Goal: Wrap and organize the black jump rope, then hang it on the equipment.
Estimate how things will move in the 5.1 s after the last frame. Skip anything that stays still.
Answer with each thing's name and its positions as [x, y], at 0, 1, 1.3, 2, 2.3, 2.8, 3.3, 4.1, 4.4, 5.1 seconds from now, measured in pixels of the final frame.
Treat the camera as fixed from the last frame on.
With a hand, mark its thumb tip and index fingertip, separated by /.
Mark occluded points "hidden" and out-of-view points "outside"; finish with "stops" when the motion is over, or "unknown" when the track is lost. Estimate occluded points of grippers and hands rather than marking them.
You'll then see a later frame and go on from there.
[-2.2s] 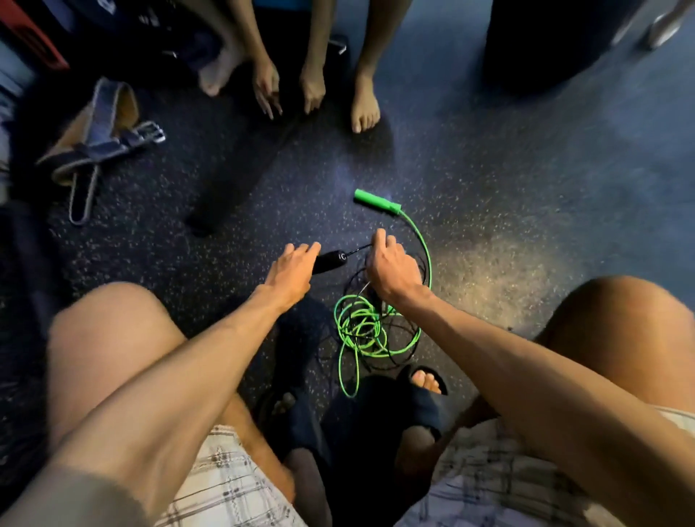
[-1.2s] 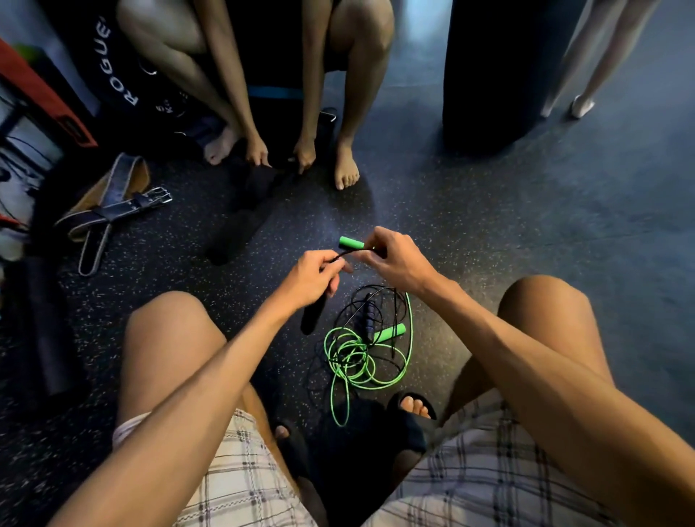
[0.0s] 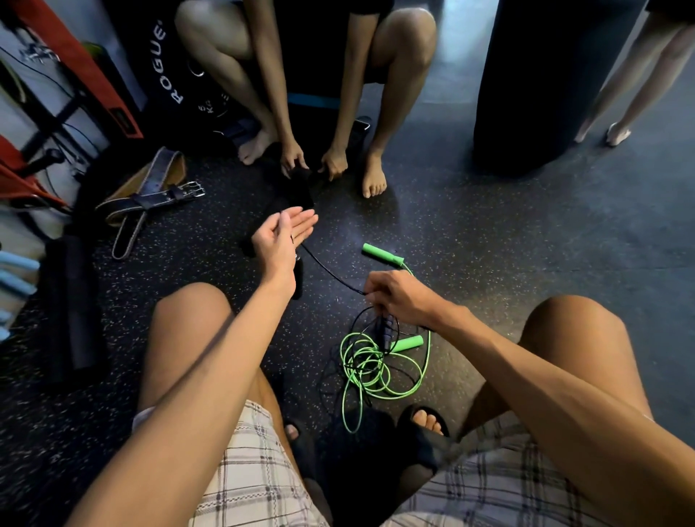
black jump rope: [350, 289] [369, 294] [369, 292] [352, 283] [351, 275] [368, 289] [360, 273] [349, 281] [358, 285] [365, 283]
left hand: [286, 216]/[304, 215] [363, 269]/[368, 285] [361, 244]/[352, 258] [293, 218]/[312, 218] [317, 226]/[332, 238] [366, 247]/[373, 270] [320, 215]/[330, 223] [318, 230]/[330, 238] [353, 253]/[363, 269] [355, 230]/[348, 250]
right hand: [373, 294]/[374, 299] [391, 265]/[385, 260] [383, 250]/[383, 256] [379, 302]/[377, 296] [372, 269]/[372, 275] [385, 241]/[389, 242] [369, 278]/[378, 283] [367, 281]/[375, 282] [380, 255]/[387, 260] [386, 241]/[394, 260]

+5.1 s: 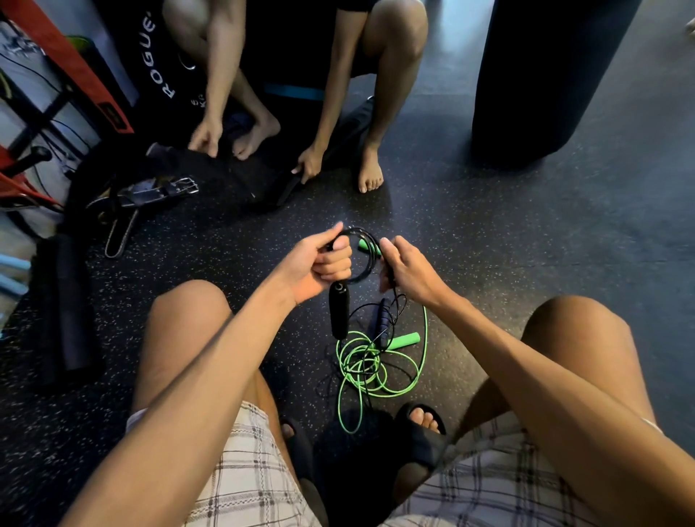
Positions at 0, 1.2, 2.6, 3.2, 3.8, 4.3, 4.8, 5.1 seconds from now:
black jump rope: [356, 283] [356, 287] [343, 282] [365, 294] [353, 268] [345, 281] [363, 290] [365, 293]
left hand: [346, 227]/[338, 249] [350, 247]/[361, 265] [307, 222]/[325, 235] [363, 251]/[371, 276] [319, 215]/[338, 221] [309, 222]/[323, 228] [363, 256]/[367, 281] [364, 241]/[361, 267]
right hand: [379, 239]/[387, 258] [381, 243]/[386, 259] [381, 292]/[383, 300] [388, 239]/[393, 252] [373, 277]/[383, 292] [375, 296]/[381, 302] [384, 251]/[386, 266] [384, 241]/[397, 254]

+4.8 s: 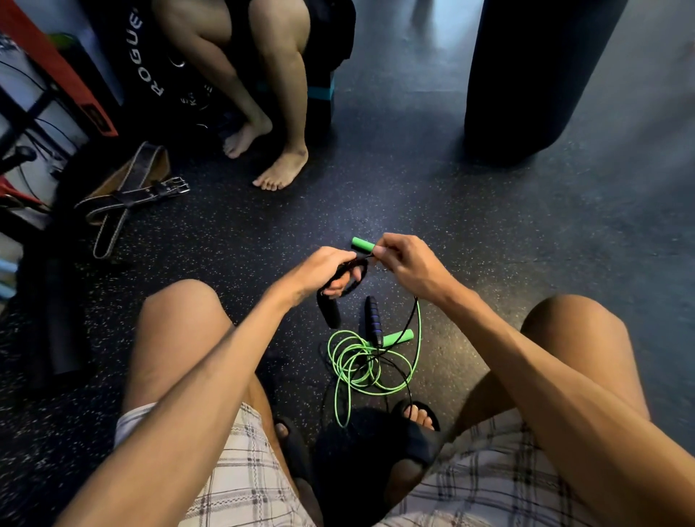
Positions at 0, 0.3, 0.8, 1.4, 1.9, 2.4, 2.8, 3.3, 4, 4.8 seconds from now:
black jump rope: [354, 288] [356, 292] [341, 264] [339, 272] [363, 292] [352, 263] [336, 282] [352, 275] [360, 275] [325, 266]
left hand: [354, 254]/[358, 279] [354, 239]/[351, 265] [296, 212]/[315, 213] [306, 221]/[317, 230] [359, 251]/[366, 276] [310, 209]/[325, 219] [285, 219]/[300, 226] [341, 241]/[346, 257] [347, 225]/[350, 245] [271, 210]/[289, 219]
right hand: [375, 249]/[377, 264] [375, 238]/[388, 251] [363, 298]/[368, 298] [367, 273]/[370, 285] [386, 235]/[385, 249] [371, 273]/[376, 283] [359, 298]/[367, 301] [380, 240]/[382, 261] [380, 240]/[387, 254] [374, 277]/[370, 286]

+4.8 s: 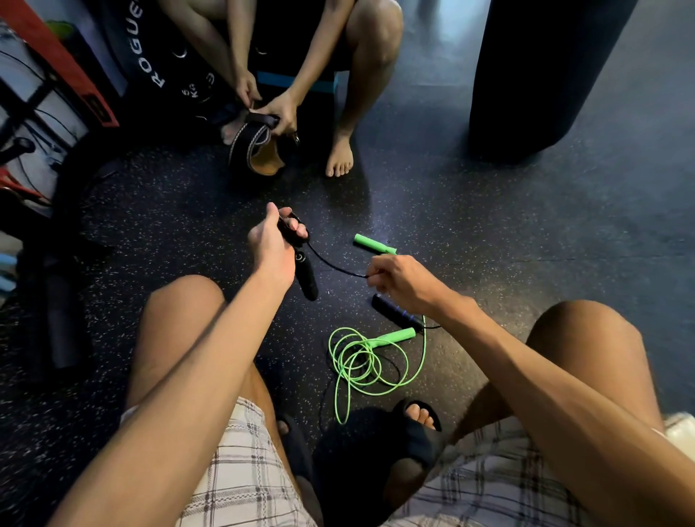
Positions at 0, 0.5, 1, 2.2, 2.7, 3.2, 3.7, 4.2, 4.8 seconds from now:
black jump rope: [328, 264] [351, 270] [365, 283] [336, 267] [360, 287] [360, 273] [344, 266] [349, 262] [302, 293]
left hand: [273, 206]/[292, 215] [353, 234]/[358, 257] [364, 235]/[364, 260] [316, 216]/[324, 223] [371, 246]/[368, 275] [357, 228]/[362, 255] [330, 210]/[349, 220] [351, 248]/[338, 263] [310, 256]/[306, 289]
right hand: [377, 276]/[373, 285] [380, 240]/[378, 254] [380, 237]/[395, 254] [367, 270]/[371, 283] [381, 240]/[385, 259] [380, 240]/[382, 265] [356, 305]/[365, 302] [359, 270]/[366, 287] [306, 285]/[315, 278]

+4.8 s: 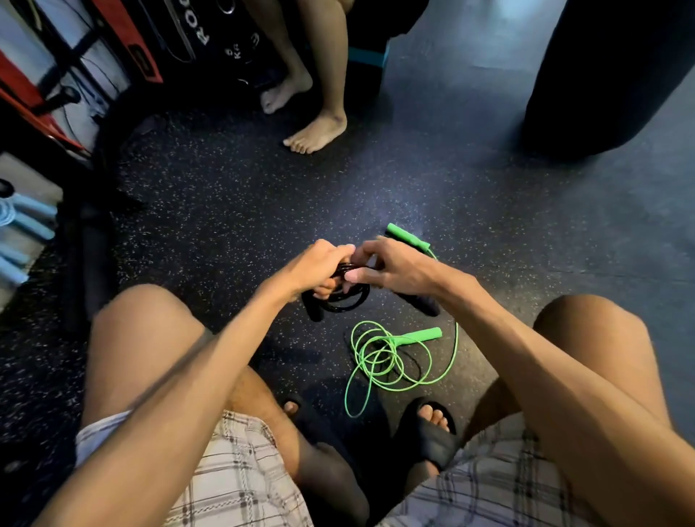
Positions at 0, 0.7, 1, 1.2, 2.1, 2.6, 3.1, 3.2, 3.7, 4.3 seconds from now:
black jump rope: [345, 287] [259, 223] [223, 215] [203, 223] [106, 220] [32, 190] [3, 197] [2, 199] [3, 209] [3, 209]
left hand: [353, 246]/[346, 280] [226, 180]/[250, 195] [172, 184]/[201, 205] [142, 198]/[188, 213] [85, 218]/[86, 226] outside outside outside [27, 237]/[22, 233] [222, 234]/[224, 241]
right hand: [347, 276]/[356, 270] [260, 207]/[266, 205] [220, 197]/[229, 194] [201, 203]/[207, 200] [111, 200]/[105, 204] [40, 164]/[41, 168] [33, 194]/[17, 193] [35, 210]/[14, 199] [92, 211]/[86, 219] [264, 208]/[260, 215]

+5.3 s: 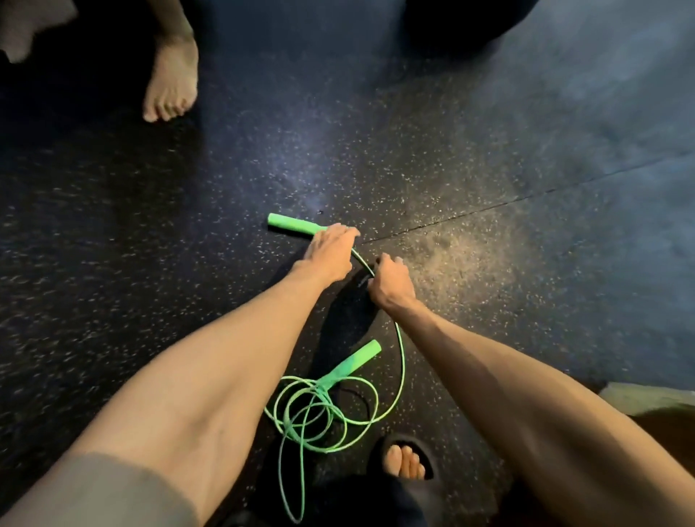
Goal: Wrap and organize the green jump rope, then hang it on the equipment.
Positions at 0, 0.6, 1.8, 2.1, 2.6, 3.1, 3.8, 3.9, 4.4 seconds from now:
green jump rope: [331, 382] [333, 401] outside outside outside outside outside outside outside
left hand: [342, 258]/[356, 233] [335, 271]/[327, 273] [132, 322]/[167, 329] [92, 319]/[132, 319] [264, 362]/[307, 384] [216, 332]/[263, 360] [199, 310]/[233, 326] [228, 317]/[257, 335] [293, 347]/[308, 403]
right hand: [375, 277]/[382, 267] [365, 274]/[364, 269] [313, 383]/[330, 387] [299, 393]/[306, 409] [297, 369]/[303, 381] [317, 338]/[331, 340] [284, 412]/[296, 421] [287, 401]/[291, 419] [297, 346]/[318, 341]

